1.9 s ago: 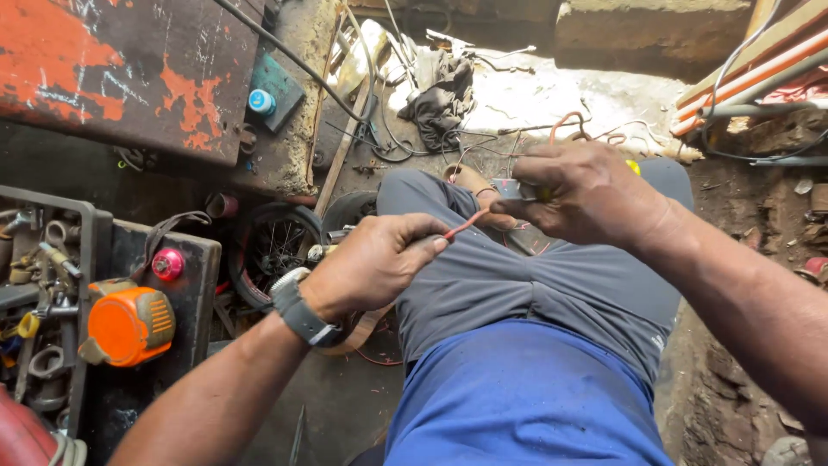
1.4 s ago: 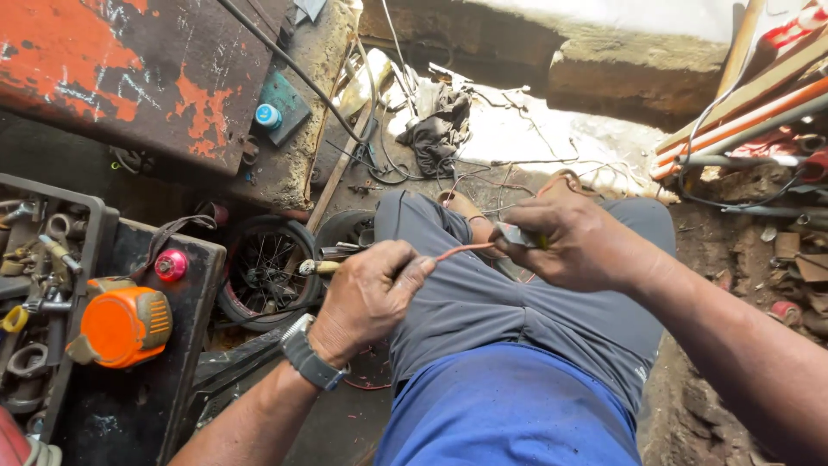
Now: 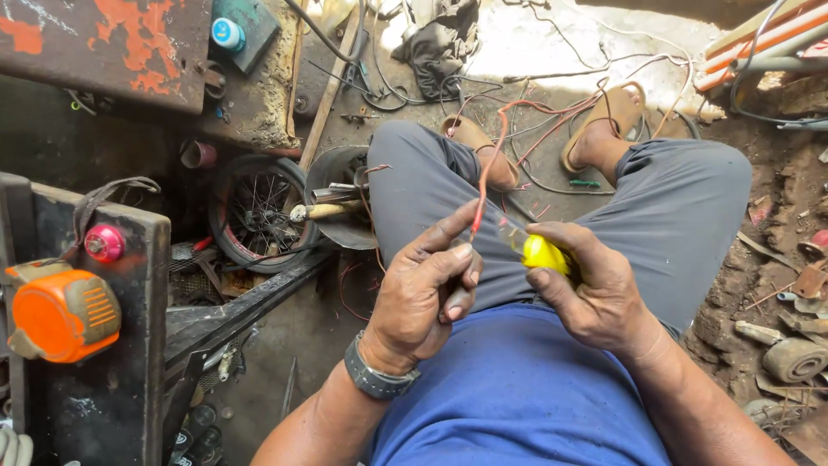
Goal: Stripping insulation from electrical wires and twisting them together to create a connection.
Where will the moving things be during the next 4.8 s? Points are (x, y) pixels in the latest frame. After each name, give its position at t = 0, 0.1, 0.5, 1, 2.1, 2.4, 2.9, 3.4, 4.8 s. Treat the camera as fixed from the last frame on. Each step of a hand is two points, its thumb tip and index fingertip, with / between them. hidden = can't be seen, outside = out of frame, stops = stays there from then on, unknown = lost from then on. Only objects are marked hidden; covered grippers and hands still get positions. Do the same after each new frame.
red insulated copper wire: (477, 217) (487, 221) (494, 227) (497, 230) (479, 230) (479, 238) (481, 239) (481, 251) (478, 235)
yellow utility knife: (543, 254) (532, 258) (533, 267) (541, 264) (527, 259) (521, 272) (524, 271) (610, 224) (535, 247)
left hand: (466, 249)/(476, 202) (474, 254)/(484, 207) (478, 264)/(493, 209) (479, 264)/(496, 207) (458, 277)/(478, 221) (463, 277)/(479, 221) (463, 277)/(481, 218) (462, 292)/(487, 232) (460, 276)/(477, 217)
right hand: (534, 274)/(538, 228) (516, 280)/(515, 226) (522, 283)/(515, 236) (530, 278)/(527, 235) (528, 271)/(516, 233) (510, 283)/(502, 251) (514, 285)/(505, 251) (593, 218)/(598, 190) (517, 252)/(508, 221)

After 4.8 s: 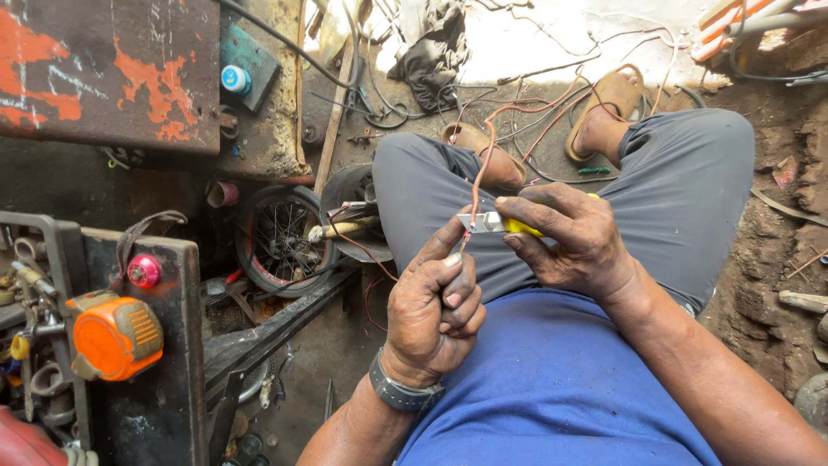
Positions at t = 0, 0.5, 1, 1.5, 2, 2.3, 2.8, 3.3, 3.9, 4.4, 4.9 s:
red insulated copper wire: (471, 223) (469, 236) (483, 225) (488, 221) (488, 214) (485, 210) (490, 248) (489, 239) (496, 268) (508, 253) (501, 223)
yellow utility knife: (523, 225) (570, 196) (525, 246) (532, 242) (533, 233) (533, 230) (551, 199) (553, 175) (530, 189) (552, 185) (547, 253)
left hand: (459, 263)/(468, 207) (453, 279)/(468, 223) (467, 275)/(483, 221) (469, 278)/(486, 223) (472, 272)/(485, 216) (469, 270)/(478, 221) (468, 285)/(490, 233) (472, 268)/(484, 215) (480, 312)/(501, 248) (497, 292)/(514, 243) (486, 259)/(503, 219)
right hand: (507, 232)/(495, 205) (552, 195)/(552, 172) (513, 257)/(502, 224) (520, 255)/(511, 221) (522, 246)/(512, 212) (520, 238)/(511, 207) (557, 207)/(534, 172) (505, 204)/(514, 151) (513, 234)/(535, 192) (526, 227)/(523, 191) (528, 267)/(521, 229)

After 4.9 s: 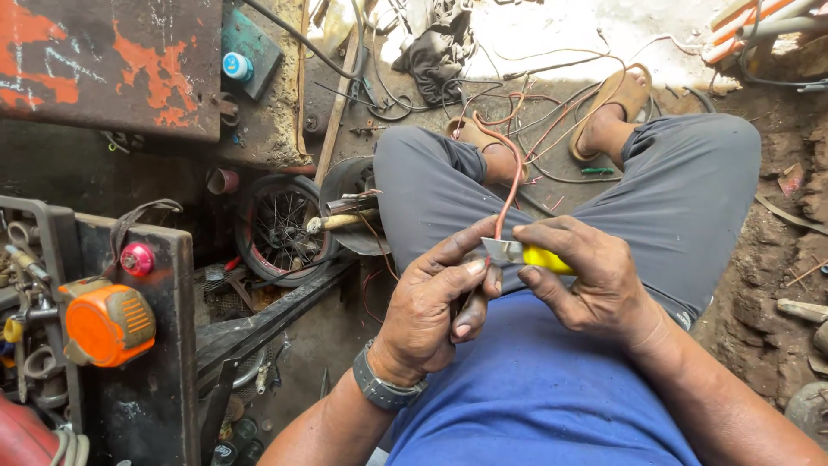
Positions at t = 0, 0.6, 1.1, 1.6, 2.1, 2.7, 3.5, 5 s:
red insulated copper wire: (499, 227) (496, 220) (483, 253) (472, 216) (478, 223) (473, 253) (512, 257) (467, 202)
yellow utility knife: (545, 258) (536, 246) (636, 147) (514, 245) (521, 253) (594, 179) (579, 194) (509, 227)
left hand: (483, 263)/(502, 222) (479, 261)/(500, 214) (464, 297)/(484, 241) (461, 257)/(476, 205) (468, 265)/(484, 207) (462, 283)/(480, 223) (481, 295)/(512, 256) (456, 241)/(473, 193)
right hand: (525, 271)/(519, 233) (517, 253)/(509, 220) (622, 132)/(623, 121) (494, 256)/(486, 218) (502, 265)/(492, 231) (578, 178)/(571, 159) (540, 230)/(526, 204) (486, 234)/(485, 212)

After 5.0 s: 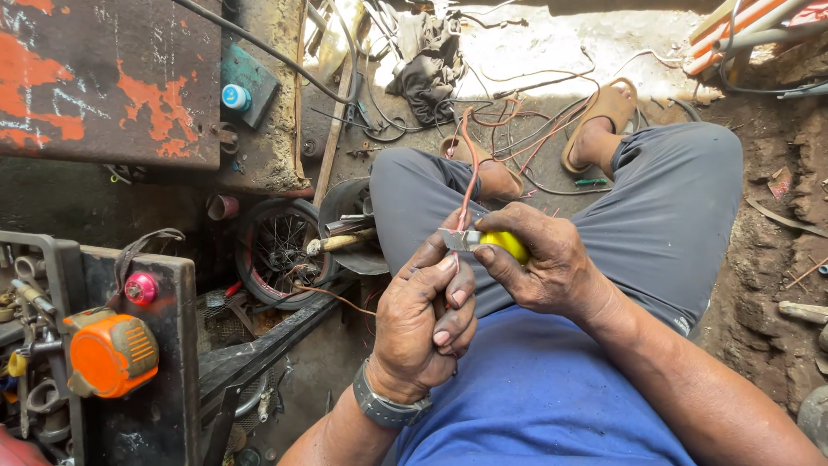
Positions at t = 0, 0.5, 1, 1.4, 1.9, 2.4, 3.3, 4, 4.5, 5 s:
red insulated copper wire: (462, 220) (450, 249) (446, 238) (448, 228) (445, 240) (441, 258) (447, 200) (477, 261) (464, 262) (463, 258)
yellow utility knife: (503, 243) (564, 175) (487, 264) (487, 251) (504, 216) (550, 178) (513, 260) (563, 300) (553, 301) (556, 313)
left hand: (452, 258)/(467, 212) (444, 289)/(454, 226) (441, 274)/(451, 211) (441, 265)/(453, 208) (438, 269)/(452, 214) (433, 299)/(450, 233) (440, 198)/(441, 156) (418, 224)/(430, 225) (481, 280)/(484, 278) (465, 262)/(465, 251)
right hand: (481, 250)/(480, 229) (545, 177)/(549, 164) (469, 275)/(456, 243) (461, 255)/(454, 227) (474, 219)/(472, 196) (534, 183)/(526, 164) (468, 269)/(468, 265) (523, 322)/(535, 329) (526, 321)/(535, 337) (534, 327)/(541, 343)

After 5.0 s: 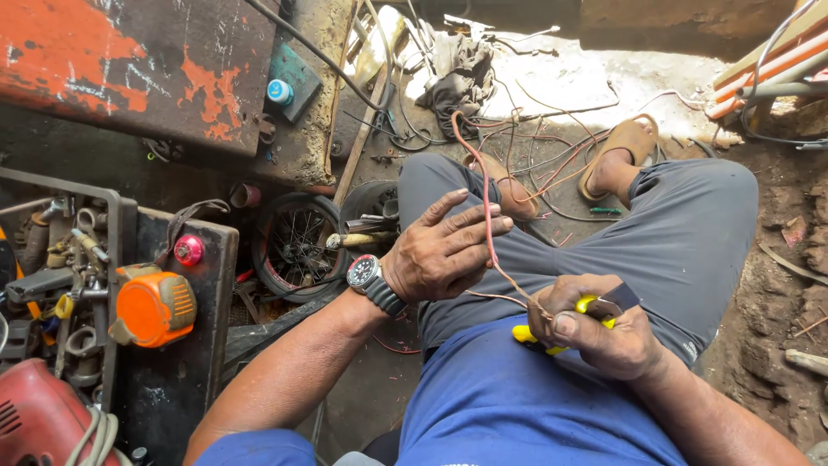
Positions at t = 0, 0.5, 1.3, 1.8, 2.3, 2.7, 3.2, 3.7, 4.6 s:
red insulated copper wire: (493, 254) (486, 239) (518, 249) (496, 236) (474, 229) (471, 247) (492, 252) (497, 234) (505, 241)
yellow utility knife: (578, 309) (574, 302) (575, 307) (539, 311) (536, 300) (566, 248) (560, 275) (539, 266) (538, 268)
left hand: (494, 258)/(493, 250) (498, 260)/(490, 255) (518, 263)/(504, 257) (511, 273)/(511, 222) (484, 249)/(497, 213) (483, 268)/(487, 230) (490, 275)/(497, 245) (499, 270)/(504, 242) (495, 287)/(506, 247)
right hand: (557, 319)/(560, 338) (551, 288)/(528, 305) (543, 303)/(555, 324) (497, 303)/(510, 317) (494, 294)/(495, 291) (527, 241)/(530, 228) (548, 257)/(530, 237) (523, 273)/(519, 249) (526, 269)/(514, 254)

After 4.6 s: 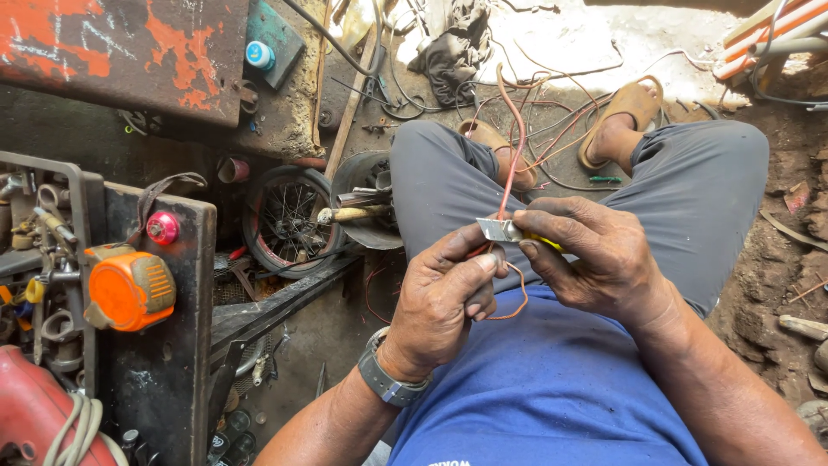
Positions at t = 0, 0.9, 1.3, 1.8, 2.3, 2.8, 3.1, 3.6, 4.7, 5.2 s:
red insulated copper wire: (502, 210) (471, 223) (477, 227) (465, 224) (451, 238) (470, 242) (478, 222) (470, 216) (493, 226) (492, 216)
yellow utility knife: (538, 238) (520, 251) (543, 223) (504, 276) (498, 284) (532, 274) (546, 272) (547, 272) (574, 280) (564, 276)
left hand: (492, 260)/(503, 217) (461, 265)/(474, 220) (468, 265)/(479, 224) (461, 244)/(461, 205) (455, 261)/(465, 247) (460, 244)/(473, 233) (458, 227)/(471, 217) (448, 209)/(459, 202) (496, 235)/(503, 222) (473, 229)/(512, 207)
right hand: (524, 240)/(512, 224) (502, 253)/(487, 235) (526, 224)/(514, 201) (464, 297)/(472, 293) (468, 299)/(481, 306) (486, 272)/(495, 290) (504, 262)/(512, 282) (501, 260)/(513, 284) (526, 263)/(535, 290) (518, 259)/(518, 270)

